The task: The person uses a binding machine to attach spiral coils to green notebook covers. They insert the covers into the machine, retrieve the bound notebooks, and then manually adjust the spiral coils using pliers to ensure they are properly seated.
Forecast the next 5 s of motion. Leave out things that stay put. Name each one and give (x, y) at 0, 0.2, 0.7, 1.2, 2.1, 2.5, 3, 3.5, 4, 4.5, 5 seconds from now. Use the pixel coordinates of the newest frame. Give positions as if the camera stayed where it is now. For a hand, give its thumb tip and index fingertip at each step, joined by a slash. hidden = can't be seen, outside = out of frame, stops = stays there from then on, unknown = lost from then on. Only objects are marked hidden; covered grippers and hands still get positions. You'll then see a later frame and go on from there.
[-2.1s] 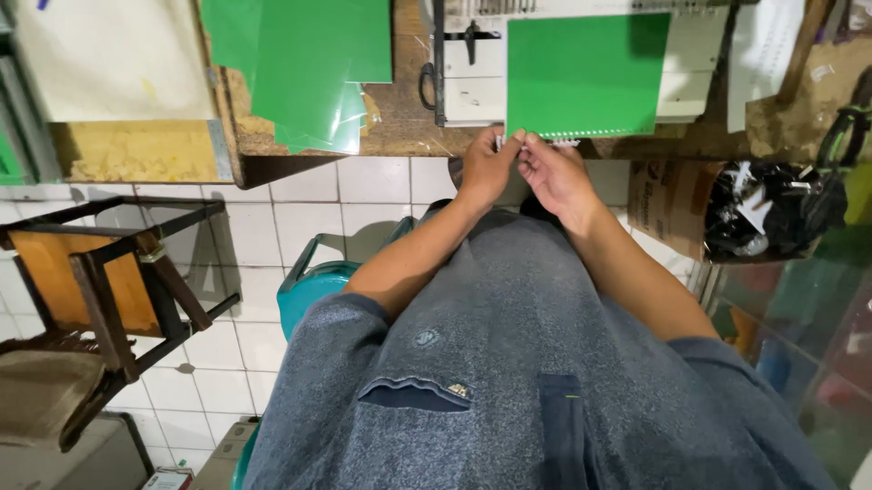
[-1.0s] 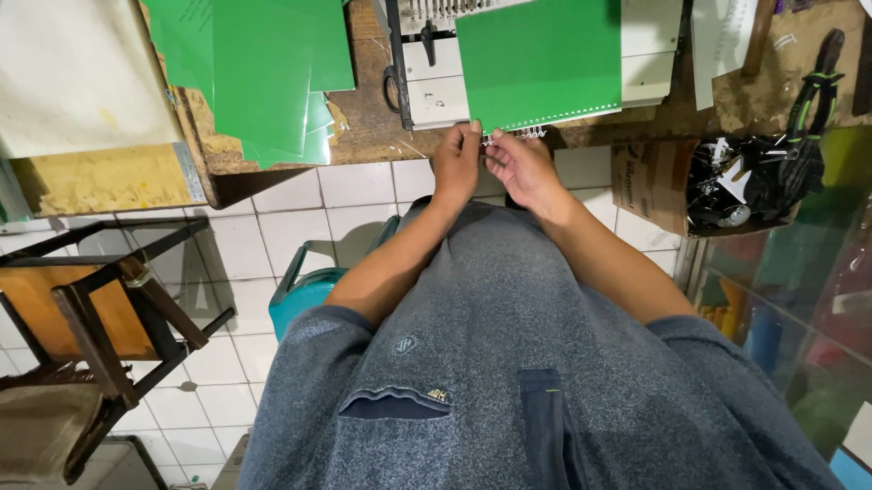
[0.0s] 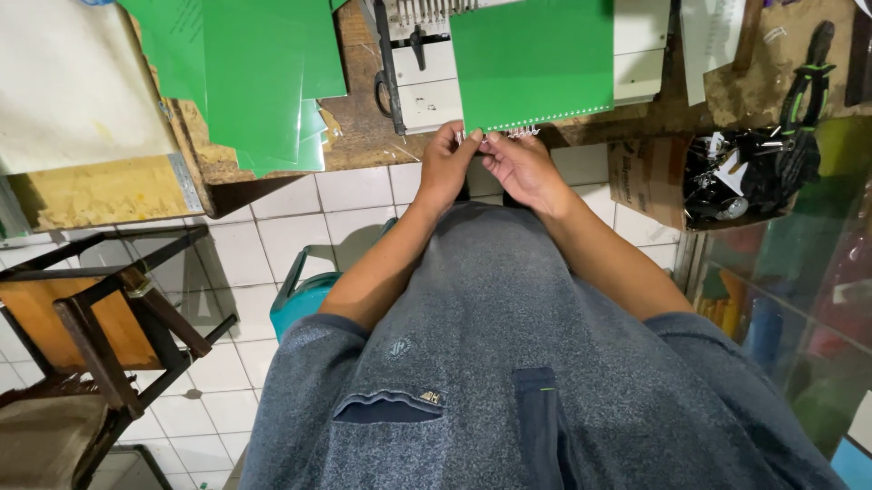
green notebook: (533, 61) (515, 54) stops
white wire coil: (503, 133) (493, 133) (490, 129) (484, 128) (482, 125) (483, 125) (484, 126) (485, 125) (487, 123) stops
left hand: (480, 131)/(480, 125) (471, 130)/(471, 126) (472, 132)/(468, 121) (469, 127)/(465, 120) (472, 124)/(454, 115) (467, 125)/(456, 116) (470, 128)/(453, 114) (468, 128)/(453, 120) (467, 129)/(452, 118) (472, 125)/(453, 115) (481, 125)/(467, 111)
right hand: (491, 132)/(492, 134) (500, 123)/(503, 125) (503, 124)/(506, 119) (504, 119)/(507, 112) (510, 117)/(514, 111) (510, 118)/(515, 110) (507, 119)/(515, 109) (509, 118)/(516, 107) stops

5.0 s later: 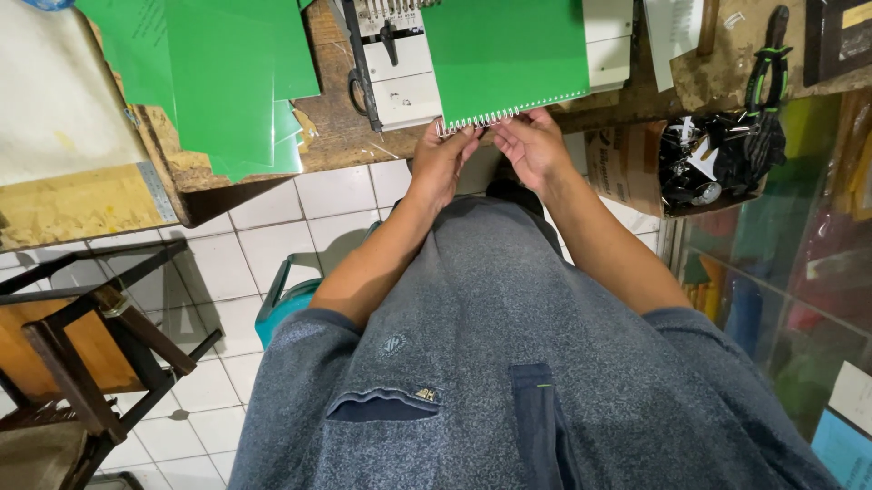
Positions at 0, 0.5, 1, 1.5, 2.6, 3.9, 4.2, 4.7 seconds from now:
white wire coil: (480, 121) (470, 123) (408, 146) stops
left hand: (473, 128)/(459, 116) (469, 129)/(453, 120) (249, 88)/(229, 76) outside outside outside outside outside
right hand: (500, 115)/(514, 108) (497, 118)/(504, 112) (480, 143)/(474, 133) outside outside stops

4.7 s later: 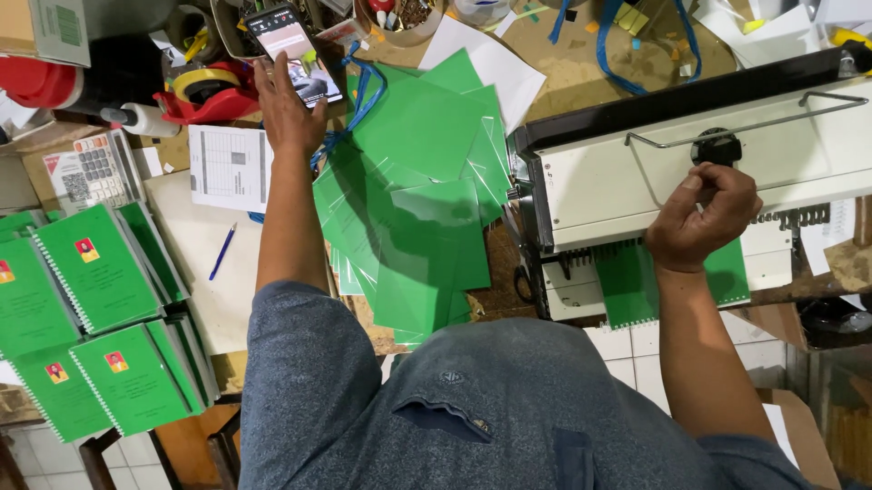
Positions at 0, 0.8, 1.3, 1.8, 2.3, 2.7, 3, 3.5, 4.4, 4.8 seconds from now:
green notebook: (638, 286) (638, 286) (638, 286) (638, 286) (638, 286) (638, 286) (697, 218) (650, 213) (623, 201) (623, 201)
white wire coil: hidden hidden hidden hidden hidden hidden (827, 184) (745, 245) (684, 233) (688, 235)
left hand: (319, 104)/(281, 54) (318, 105)/(278, 49) (319, 102)/(283, 54) (347, 133)/(287, 106) (420, 247)/(378, 227) (635, 280)/(626, 270) (651, 235)/(657, 242) (646, 239)/(652, 242) (657, 246)/(646, 239) (662, 244)/(655, 240)
right hand: (697, 180)/(697, 170) (697, 180)/(698, 167) (700, 179)/(699, 166) (663, 124)/(658, 108) (754, 167)/(764, 154) (803, 119)/(822, 105) (831, 214)/(854, 201) (756, 255)/(754, 235) (697, 234)/(697, 216) (703, 231)/(702, 213)

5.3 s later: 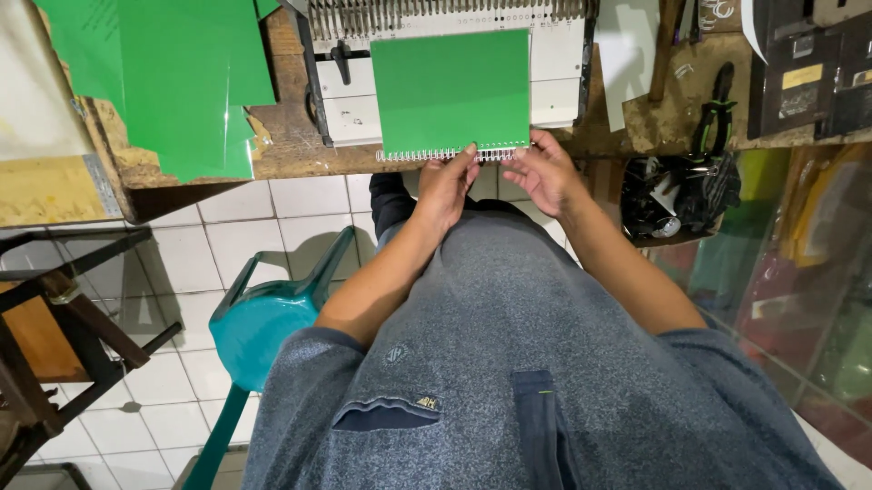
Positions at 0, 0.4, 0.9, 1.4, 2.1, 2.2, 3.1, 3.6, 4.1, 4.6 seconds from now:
left hand: (474, 143)/(468, 158) (475, 142)/(467, 148) (480, 140)/(468, 151) (488, 142)/(482, 155) (494, 146)/(489, 160) (492, 146)/(487, 158) (471, 144)/(464, 157) (461, 146)/(457, 154) (457, 149)/(456, 156) (478, 146)/(467, 159)

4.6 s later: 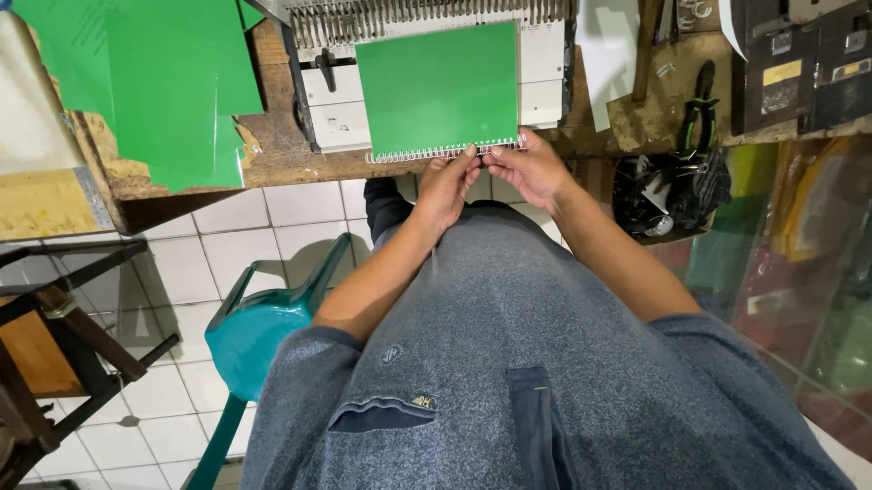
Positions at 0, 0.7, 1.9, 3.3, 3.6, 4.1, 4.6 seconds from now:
green notebook: (439, 88) (442, 87) (508, 69) (558, 71) (571, 69) (542, 27) (542, 27)
white wire coil: (489, 147) (492, 144) (562, 127) (605, 124) (620, 121) (578, 95) (578, 95)
black and green pliers: (699, 108) (699, 108) (699, 108) (559, 182) (556, 181) (547, 201) (487, 185)
left hand: (470, 146)/(460, 159) (477, 147)/(475, 153) (485, 147)/(486, 152) (516, 134)/(521, 146) (519, 131)/(522, 146) (550, 152)/(538, 145) (405, 125)/(418, 133)
right hand: (495, 149)/(499, 134) (492, 151)/(496, 137) (589, 131)/(594, 129) (535, 206)/(542, 210) (533, 202)/(541, 204) (534, 225)/(546, 226) (470, 205)/(482, 208)

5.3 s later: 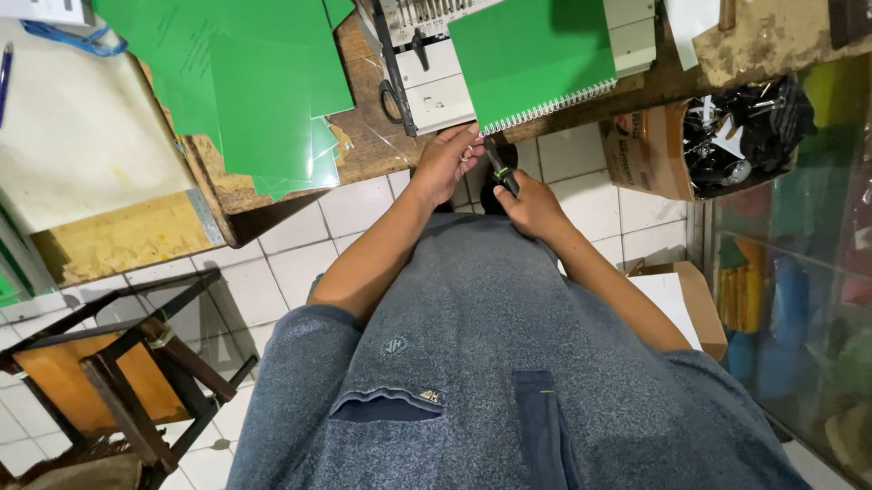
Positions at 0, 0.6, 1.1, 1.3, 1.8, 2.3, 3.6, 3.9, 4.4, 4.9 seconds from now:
green notebook: (531, 54) (531, 54) (531, 54) (531, 54) (531, 54) (564, 109) outside (779, 17) (728, 54) (709, 99)
white wire coil: (515, 120) (518, 119) (519, 123) (525, 136) (525, 136) hidden outside (569, 64) (563, 97) hidden
white wire coil: (585, 94) (585, 94) (585, 94) (585, 94) (606, 137) (616, 158) outside outside (789, 28) hidden
black and green pliers: (501, 171) (501, 169) (501, 171) (506, 176) (604, 203) (761, 92) (776, 244) stops
left hand: (475, 126)/(476, 127) (474, 128)/(475, 129) (477, 129)/(478, 130) (475, 132)/(475, 132) (649, 127)/(628, 91) (528, 152)/(528, 149) (500, 32)/outside (500, 70)/(495, 11) (502, 127)/(511, 98) (494, 157)/(508, 113)
right hand: (494, 193)/(507, 192) (495, 192)/(508, 189) (494, 190)/(510, 191) (499, 194)/(515, 197) (596, 218)/(602, 222) (746, 100)/(765, 110) outside (717, 5)/outside (708, 103)/(707, 81) (715, 112)/(658, 111)

